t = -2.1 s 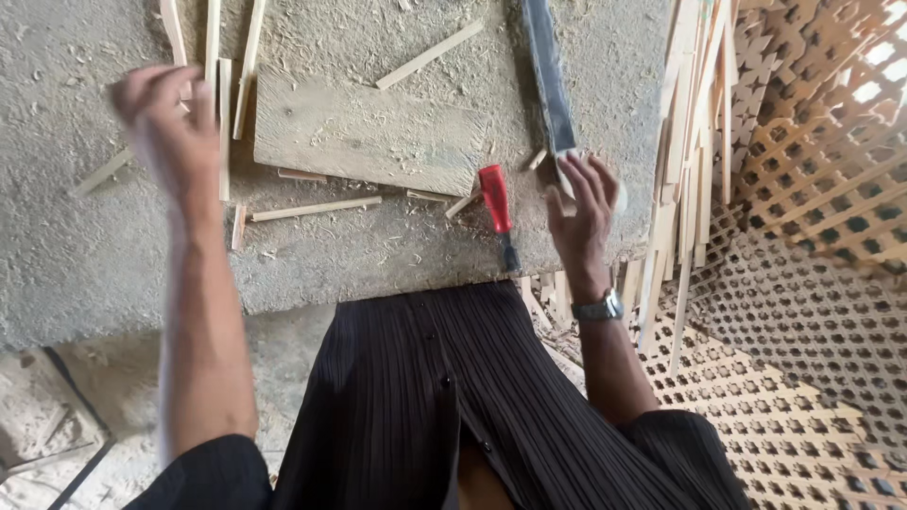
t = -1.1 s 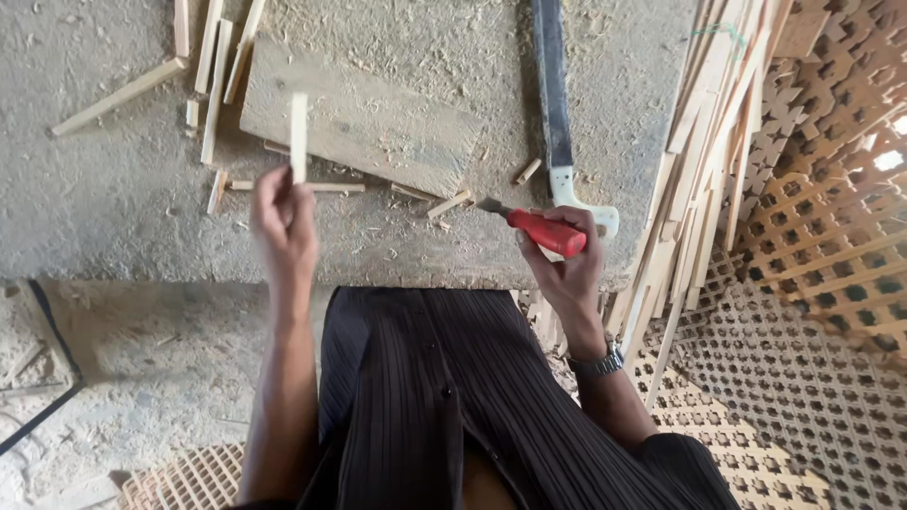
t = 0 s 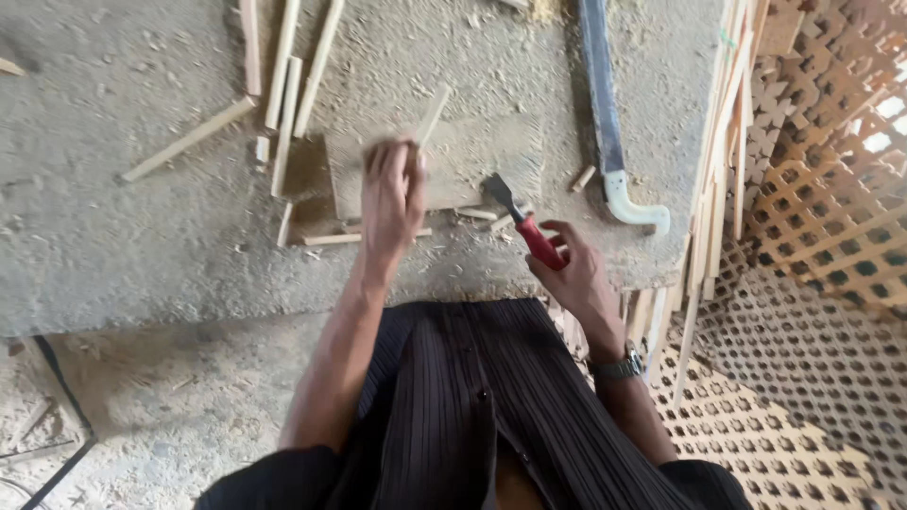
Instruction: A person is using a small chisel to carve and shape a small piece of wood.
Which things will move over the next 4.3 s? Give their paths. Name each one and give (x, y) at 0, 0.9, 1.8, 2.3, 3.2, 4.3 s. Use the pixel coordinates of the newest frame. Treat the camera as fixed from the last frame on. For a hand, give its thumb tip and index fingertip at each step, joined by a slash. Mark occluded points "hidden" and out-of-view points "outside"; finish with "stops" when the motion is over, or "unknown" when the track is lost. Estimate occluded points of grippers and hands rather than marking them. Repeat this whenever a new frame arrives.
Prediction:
red-handled chisel: (526, 224) (493, 227) (488, 237) (489, 237) (486, 230) (481, 221)
short pale wooden stick: (424, 133) (450, 204) (457, 209) stops
flat rectangular wooden board: (434, 166) (462, 180) stops
left hand: (419, 158)/(421, 164) (451, 222)/(441, 187) (455, 198)/(464, 212) (468, 194)/(466, 214) (460, 187)/(460, 219) (457, 183)/(461, 219)
right hand: (522, 263)/(536, 230) (502, 259)/(498, 212) (486, 252)/(486, 216) (486, 248)/(484, 211) (486, 244)/(476, 208) (478, 237)/(474, 199)

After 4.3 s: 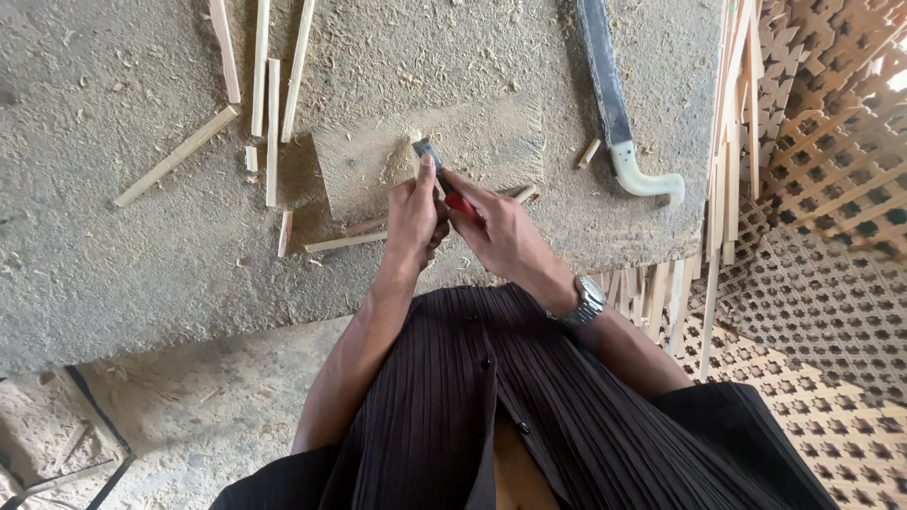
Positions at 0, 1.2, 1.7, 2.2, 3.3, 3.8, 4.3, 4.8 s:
red-handled chisel: (455, 198) (450, 207) (446, 195) (445, 199) (449, 198) (452, 197) (442, 168) (451, 202)
right hand: (455, 216)/(445, 175) (454, 227)/(440, 182) (447, 211)/(436, 167) (447, 214)/(432, 174) (453, 216)/(440, 177) (456, 210)/(443, 173) (444, 181)/(431, 144) (455, 220)/(439, 181)

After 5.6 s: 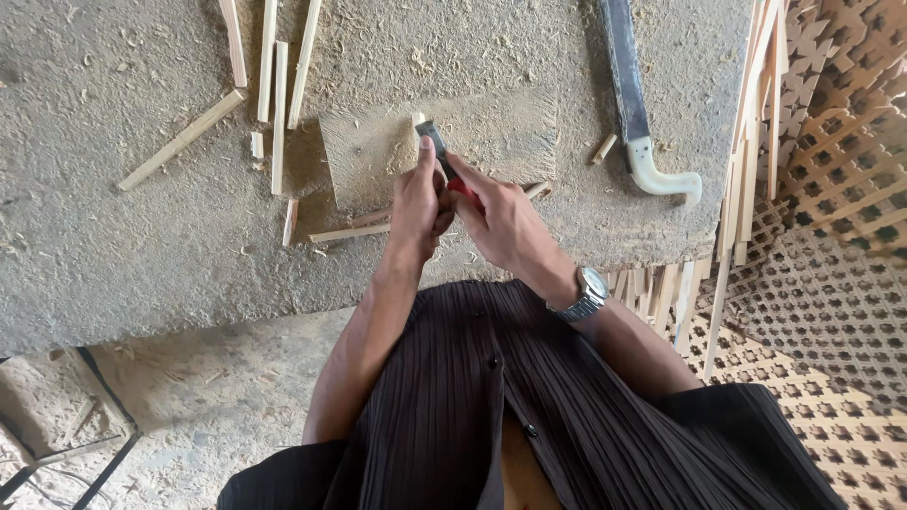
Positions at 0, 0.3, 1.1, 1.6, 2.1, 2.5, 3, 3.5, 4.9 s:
red-handled chisel: (456, 184) (454, 184) (453, 183) (452, 186) (450, 170) (471, 164) (480, 199) (472, 191) (475, 189)
left hand: (427, 139)/(439, 192) (433, 140)/(434, 191) (419, 140)/(425, 189) (424, 148)/(424, 186) (426, 142)/(430, 194) (423, 149)/(441, 187) (445, 160)/(456, 180) (440, 152)/(455, 183) (447, 150)/(450, 188)
right hand: (460, 200)/(449, 160) (456, 200)/(447, 161) (459, 198)/(445, 157) (457, 201)/(446, 165) (453, 181)/(441, 144) (472, 173)/(461, 137) (486, 214)/(470, 174) (472, 203)/(464, 166) (478, 203)/(467, 167)

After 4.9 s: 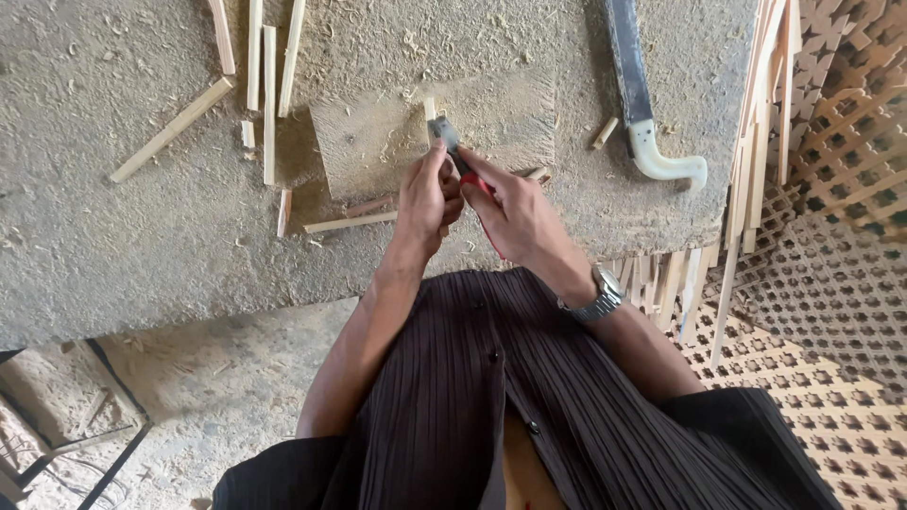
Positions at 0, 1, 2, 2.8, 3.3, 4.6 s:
red-handled chisel: (469, 178) (465, 161) (464, 172) (465, 176) (465, 169) (464, 165)
right hand: (472, 193)/(461, 155) (467, 174)/(452, 138) (465, 187)/(456, 149) (469, 191)/(458, 153) (467, 185)/(455, 147) (466, 179)/(457, 144)

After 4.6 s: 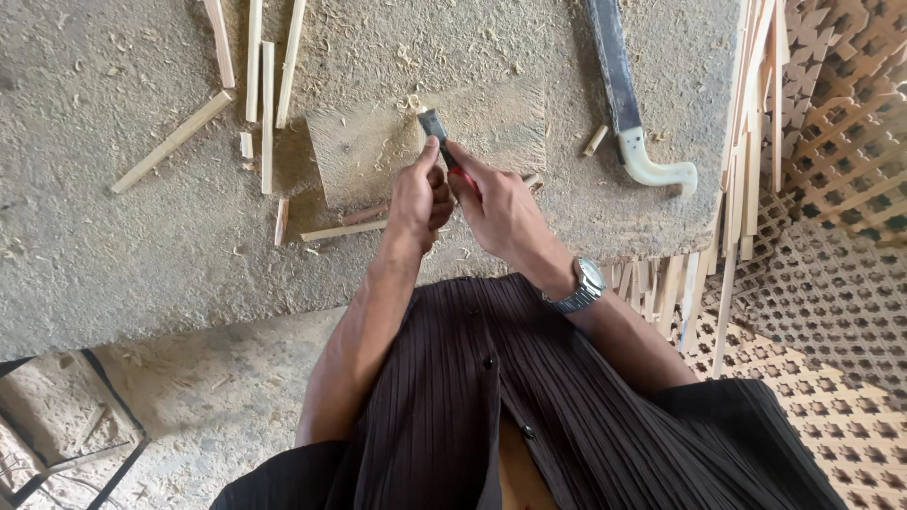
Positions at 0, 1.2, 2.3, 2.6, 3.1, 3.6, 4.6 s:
red-handled chisel: (456, 170) (451, 172) (455, 172) (446, 147) (456, 173) (453, 160) (469, 190)
left hand: (434, 133)/(423, 186) (425, 138)/(416, 184) (433, 137)/(431, 184) (428, 131)/(431, 183) (430, 140)/(428, 178) (431, 128)/(424, 178) (427, 147)/(447, 177)
right hand: (458, 183)/(449, 150) (454, 185)/(443, 151) (455, 187)/(448, 153) (449, 159)/(440, 125) (462, 186)/(448, 153) (456, 175)/(445, 141) (471, 195)/(455, 163)

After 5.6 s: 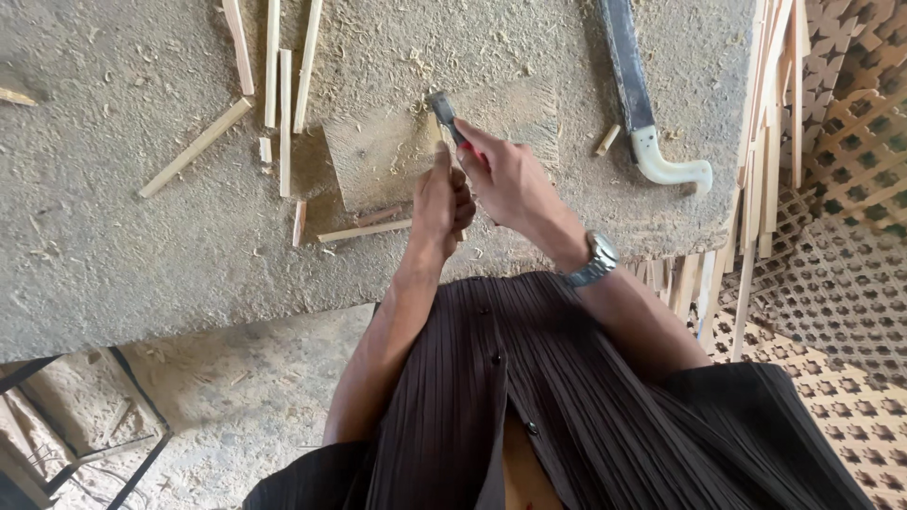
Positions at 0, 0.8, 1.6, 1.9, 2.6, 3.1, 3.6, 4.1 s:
red-handled chisel: (466, 149) (472, 183) (479, 156) (497, 184) (493, 169) (483, 148) (494, 166) (475, 143)
short pale wooden stick: (452, 171) (448, 176) (467, 175) (458, 174) (465, 173) (474, 169) stops
left hand: (438, 146)/(450, 193) (446, 141)/(449, 194) (450, 132)/(458, 192) (448, 145)/(457, 189) (460, 139)/(458, 193) (449, 143)/(468, 191) (468, 140)/(485, 185) (462, 134)/(491, 176)
right hand: (466, 156)/(455, 127) (471, 196)/(464, 162) (485, 163)/(467, 134) (498, 196)/(480, 168) (495, 183)/(479, 153) (487, 157)/(465, 132) (503, 179)/(483, 149) (482, 156)/(465, 126)

